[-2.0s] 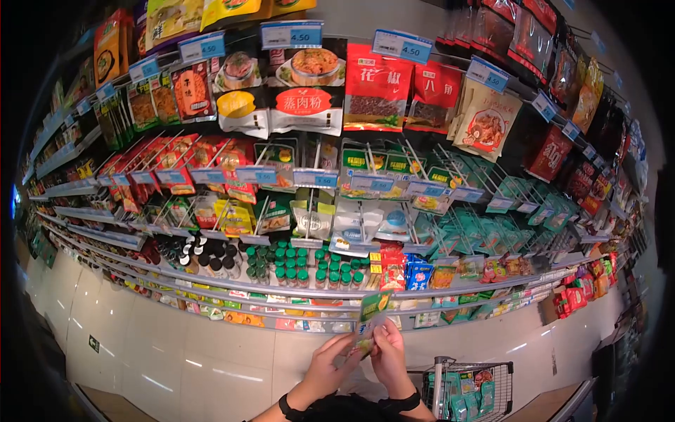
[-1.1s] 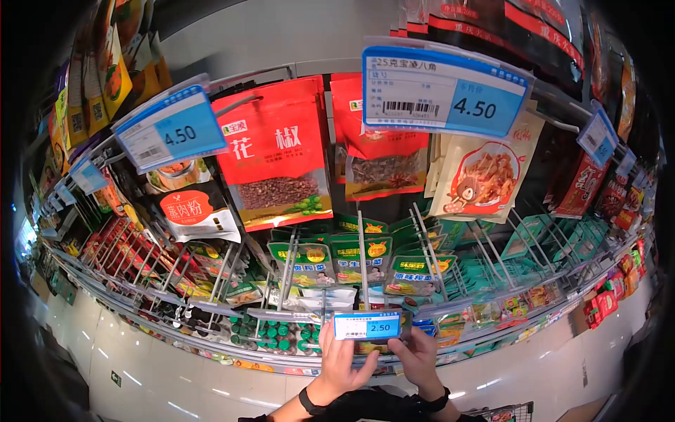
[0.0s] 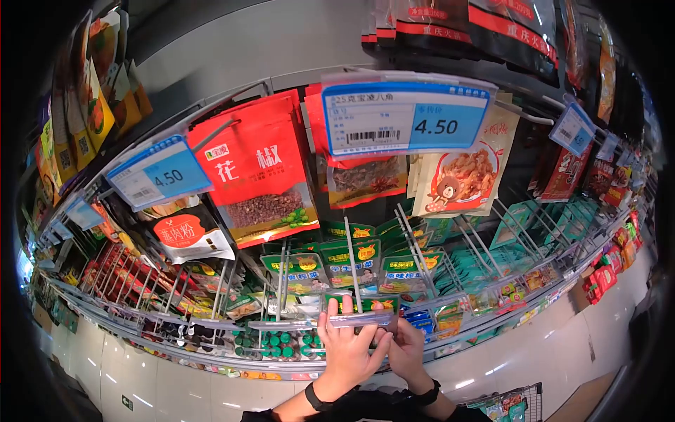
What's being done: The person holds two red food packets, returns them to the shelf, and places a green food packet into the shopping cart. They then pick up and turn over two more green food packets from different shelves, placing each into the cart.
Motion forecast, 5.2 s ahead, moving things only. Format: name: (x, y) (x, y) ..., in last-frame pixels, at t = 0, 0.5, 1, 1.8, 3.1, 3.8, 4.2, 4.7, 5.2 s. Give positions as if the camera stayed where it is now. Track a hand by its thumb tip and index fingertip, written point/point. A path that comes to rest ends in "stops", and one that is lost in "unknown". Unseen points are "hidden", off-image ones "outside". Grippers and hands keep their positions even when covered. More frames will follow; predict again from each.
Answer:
green and silver pickle packet: (373, 315) (360, 284) (353, 277) stops
wire shopping cart: (506, 406) (506, 406) (506, 406) outside outside (482, 411) (485, 409) (492, 407) (492, 403)
left hand: (386, 338)/(377, 314) (373, 365)/(372, 330) (342, 396)/(346, 367) outside outside outside (472, 421)/(476, 407) (469, 419)/(472, 403) (462, 419)/(464, 407)
right hand: (379, 333)/(378, 326) (373, 313)/(379, 297) (394, 337)/(402, 326) outside outside outside outside (500, 407)/(496, 406) (491, 401)/(489, 404)

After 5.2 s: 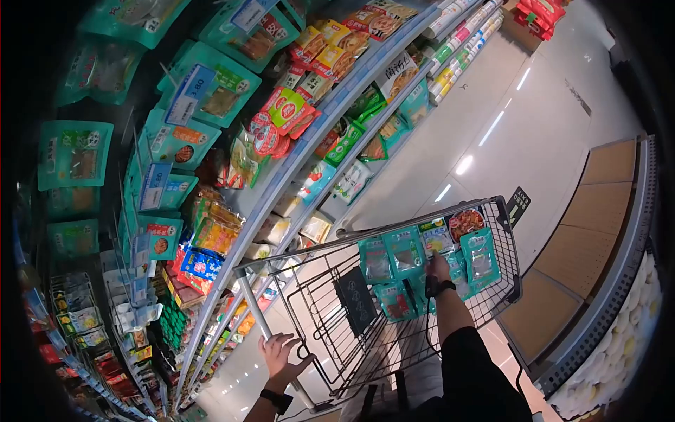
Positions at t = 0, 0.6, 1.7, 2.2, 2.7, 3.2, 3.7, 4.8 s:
green and silver pickle packet: (436, 237) (381, 309) outside outside outside outside outside (167, 403)
wire shopping cart: (392, 293) (394, 292) (411, 261) stops
left hand: (314, 357)/(299, 343) (308, 367)/(294, 356) outside outside outside outside outside outside/(168, 406)
right hand: (433, 249)/(431, 256) (391, 338)/(393, 326) outside outside outside outside outside outside

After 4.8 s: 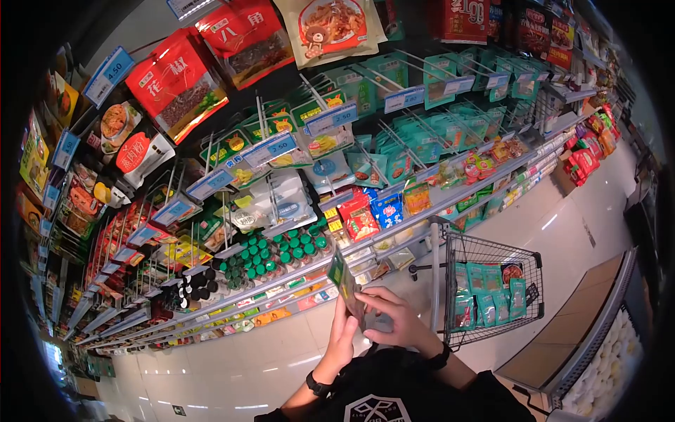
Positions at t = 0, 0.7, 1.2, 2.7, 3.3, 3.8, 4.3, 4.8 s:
green and silver pickle packet: (347, 287) (336, 267) (338, 254) (315, 177) (303, 176) (292, 165) (282, 144) (282, 144)
left hand: (353, 318)/(350, 290) (317, 283)/(332, 275) (326, 279)/(337, 269) (283, 202)/(270, 172) (297, 199)/(277, 168) (309, 204)/(293, 180) (304, 220)/(296, 202) (346, 263)/(346, 247)
right hand: (365, 329)/(359, 300) (366, 306)/(360, 292) (367, 289)/(362, 272) (322, 189)/(321, 170) (311, 189)/(309, 176) (305, 181)/(299, 180) (318, 193)/(329, 168) (371, 220)/(373, 205)

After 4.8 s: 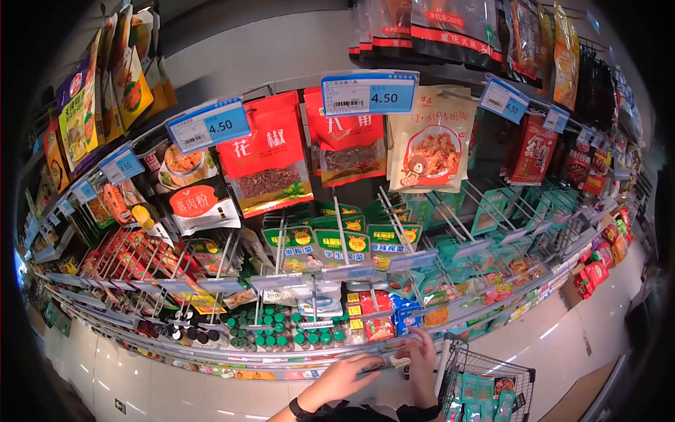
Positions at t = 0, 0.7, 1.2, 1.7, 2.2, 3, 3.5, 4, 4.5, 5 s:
teal spice packet: (505, 405) (505, 405) (505, 405) (505, 405) (505, 405) (505, 405) (505, 405) (504, 402) outside outside
wire shopping cart: (485, 387) (476, 407) (472, 403) (472, 403) (481, 413) (479, 408) (482, 399) stops
left hand: (379, 376)/(381, 362) outside outside outside outside outside outside outside outside outside
right hand: (408, 342)/(411, 328) outside outside unknown

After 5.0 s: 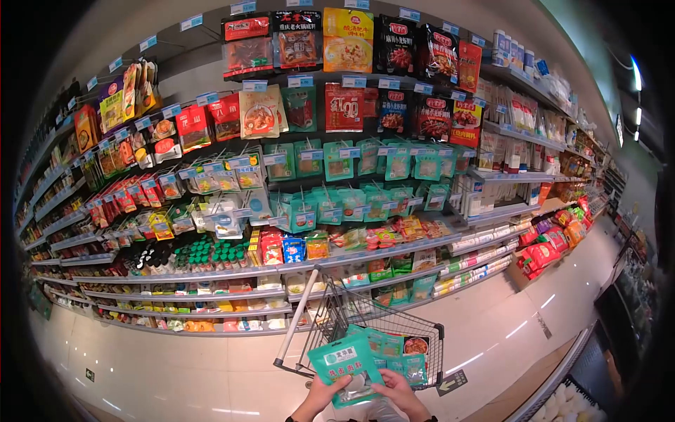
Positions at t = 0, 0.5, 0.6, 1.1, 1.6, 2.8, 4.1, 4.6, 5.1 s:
teal spice packet: (347, 370) (343, 388) (343, 392) (359, 383) (384, 367) (482, 327) (528, 269) (514, 233) (479, 218)
left hand: (346, 376)/(345, 366) (331, 388)/(337, 385) (332, 391)/(338, 389) (344, 400)/(348, 396) (371, 387)/(371, 382) (475, 339)/(472, 336) (527, 277)/(524, 277) (517, 234)/(511, 234) (493, 223)/(485, 221)
right hand: (373, 387)/(370, 375) (350, 406)/(353, 392) (348, 410)/(350, 397) (361, 399)/(362, 389) (390, 385)/(388, 378) (486, 339)/(482, 341) (546, 278)/(545, 269) (527, 234)/(523, 232) (498, 225)/(494, 217)

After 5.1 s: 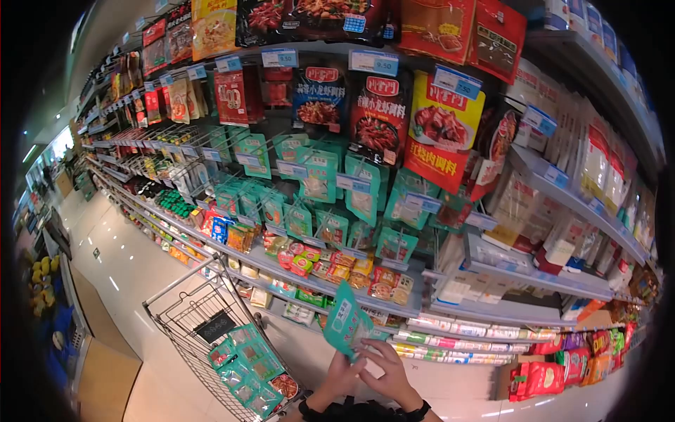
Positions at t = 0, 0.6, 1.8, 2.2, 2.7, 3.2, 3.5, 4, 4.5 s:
teal spice packet: (353, 328) (368, 271) (309, 203) (313, 197) (316, 183) stops
left hand: (361, 357)/(361, 341) (363, 277)/(361, 274) (309, 200)/(303, 187) (319, 190)/(311, 169) (320, 223)/(312, 203) (304, 362)/(290, 354) (305, 411)/(292, 411) (258, 418)/outside (257, 411)/(242, 417)
right hand: (360, 368)/(360, 352) (387, 287)/(385, 282) (311, 213)/(312, 208) (315, 220)/(316, 211) (335, 235)/(332, 224) (329, 307)/(322, 303) (323, 333)/(316, 330) (333, 352)/(330, 348) (350, 362)/(351, 357)

